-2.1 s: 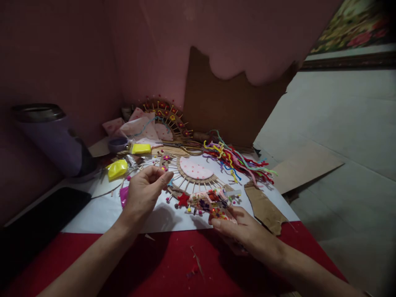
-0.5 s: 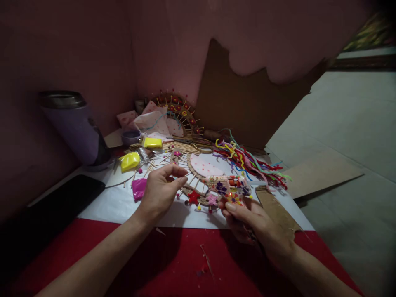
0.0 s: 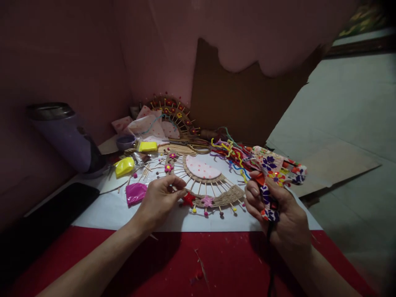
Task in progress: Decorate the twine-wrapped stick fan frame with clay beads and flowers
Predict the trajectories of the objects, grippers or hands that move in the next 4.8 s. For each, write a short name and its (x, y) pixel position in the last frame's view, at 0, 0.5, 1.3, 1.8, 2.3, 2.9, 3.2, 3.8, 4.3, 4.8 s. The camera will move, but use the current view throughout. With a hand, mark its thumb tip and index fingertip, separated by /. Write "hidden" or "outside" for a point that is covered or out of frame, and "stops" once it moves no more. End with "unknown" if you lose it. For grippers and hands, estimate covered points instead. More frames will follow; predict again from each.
floral-patterned hot glue gun: (272, 168) (282, 174) (289, 175) (289, 175) (293, 176) (314, 176) (319, 175) (319, 174) (320, 174) (311, 176)
left hand: (187, 190)/(186, 189) (188, 193)/(196, 195) (179, 193)/(186, 200) (179, 196)/(190, 201) (182, 199)/(188, 202) (178, 194)/(189, 198) (181, 199)/(186, 202) (176, 196)/(187, 201) (174, 190)/(189, 189) (197, 198)/(203, 199)
right hand: (266, 178)/(254, 176) (268, 184)/(258, 178) (273, 184)/(261, 179) (272, 184)/(260, 176) (277, 183)/(264, 175) (297, 182)/(281, 177) (303, 182)/(286, 175) (303, 181)/(286, 173) (301, 181)/(286, 174) (291, 185)/(277, 176)

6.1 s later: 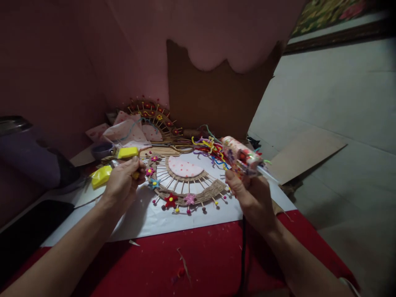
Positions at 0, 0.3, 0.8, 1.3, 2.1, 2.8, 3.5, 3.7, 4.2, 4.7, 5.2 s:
floral-patterned hot glue gun: (241, 161) (223, 181) (257, 211) (254, 211) (245, 213) (245, 213) (245, 213) (245, 213) (245, 213) (245, 213) (256, 211)
small lump of yellow clay: (135, 175) (143, 170) (160, 181) (183, 195) (182, 196) (181, 191) (172, 187) (169, 186) (171, 192) (173, 199) (169, 195)
tiny yellow clay bead: hidden hidden hidden hidden hidden (203, 198) (195, 198) (194, 199) (192, 203) (191, 196) hidden
left hand: (145, 161)/(144, 166) (155, 170)/(151, 165) (164, 169)/(166, 169) (184, 194)/(189, 192) (188, 198)/(186, 199) (183, 186)/(183, 188) (175, 179)/(174, 183) (178, 184)/(179, 183) (191, 202)/(196, 203) (190, 196)/(189, 201) (177, 179)/(174, 195)
right hand: (227, 176)/(233, 185) (224, 191)/(225, 185) (261, 219)/(262, 204) (212, 203)/(206, 205) (191, 203)/(187, 207) (202, 188)/(203, 204) (194, 197)/(198, 199) (193, 198)/(202, 206) (193, 200)/(199, 201) (213, 197)/(214, 202) (262, 219)/(260, 205)

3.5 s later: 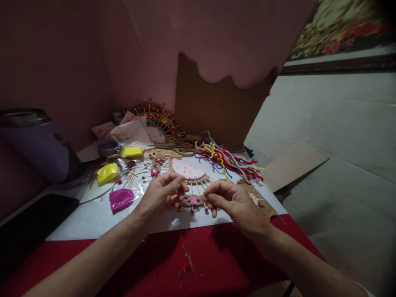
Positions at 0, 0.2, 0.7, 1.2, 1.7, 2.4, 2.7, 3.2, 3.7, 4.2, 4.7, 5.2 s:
floral-patterned hot glue gun: (256, 202) (256, 202) (256, 202) (256, 202) (256, 211) (244, 202) (223, 204) (215, 204) (215, 205) (219, 201) (221, 197) (217, 202)
small lump of yellow clay: (183, 185) (180, 184) (182, 190) (184, 196) (179, 192) (174, 187) (170, 186) stops
left hand: (187, 178)/(183, 182) (190, 182)/(188, 182) (200, 199)/(204, 201) (201, 194)/(199, 199) (188, 178)/(184, 193) (189, 182)/(184, 185) (185, 180)/(180, 185) (185, 181)/(180, 185) (184, 182)/(180, 186) (185, 181)/(180, 188) (188, 184)/(183, 188) (187, 185)/(183, 189)
right hand: (206, 194)/(207, 197) (205, 195)/(210, 203) (205, 196)/(208, 199) (221, 195)/(220, 201) (259, 220)/(257, 208) (241, 216)/(247, 226) (219, 213)/(229, 225) (211, 213)/(223, 224) (210, 213)/(221, 224) (217, 209)/(224, 225) (220, 204)/(225, 224) (214, 212)/(218, 224)

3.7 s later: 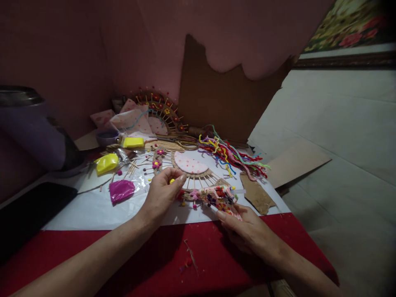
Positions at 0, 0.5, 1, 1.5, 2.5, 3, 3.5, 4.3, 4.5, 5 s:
floral-patterned hot glue gun: (222, 201) (227, 197) (228, 194) (223, 199) (236, 187) (270, 195) (258, 203) stops
left hand: (188, 176)/(183, 180) (190, 175)/(184, 182) (192, 178)/(186, 182) (191, 180)/(186, 183) (191, 177)/(186, 184) (195, 177)/(187, 186) (194, 187)/(194, 192) (203, 186)/(202, 197) (202, 186)/(201, 197) (194, 176)/(195, 188)
right hand: (215, 209)/(225, 221) (223, 206)/(228, 222) (226, 201)/(230, 221) (219, 208)/(222, 220) (235, 199)/(237, 218) (273, 205)/(269, 194) (253, 206)/(256, 194) (209, 194)/(206, 195) (207, 194)/(204, 195) (205, 191)/(203, 193)

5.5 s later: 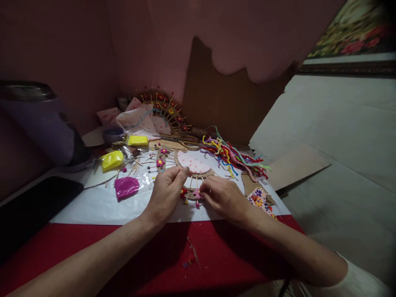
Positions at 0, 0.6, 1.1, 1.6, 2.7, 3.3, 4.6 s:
left hand: (189, 168)/(194, 176) (189, 169)/(193, 177) (190, 169)/(193, 179) (189, 169)/(194, 175) (191, 169)/(195, 177) (191, 170)/(193, 181) (150, 146)/(151, 146)
right hand: (203, 193)/(203, 195) (203, 196)/(203, 197) (206, 198)/(200, 196) (209, 199)/(201, 195) (205, 200)/(198, 195) (208, 203)/(199, 197) (223, 186)/(220, 185)

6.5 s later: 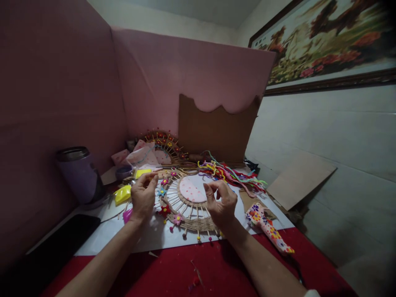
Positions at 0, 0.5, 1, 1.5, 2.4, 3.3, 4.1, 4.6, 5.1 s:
left hand: (160, 176)/(158, 175) (161, 176)/(162, 177) (161, 176)/(162, 177) (161, 176)/(162, 177) (161, 177)/(163, 178) (151, 173)/(153, 174) unknown

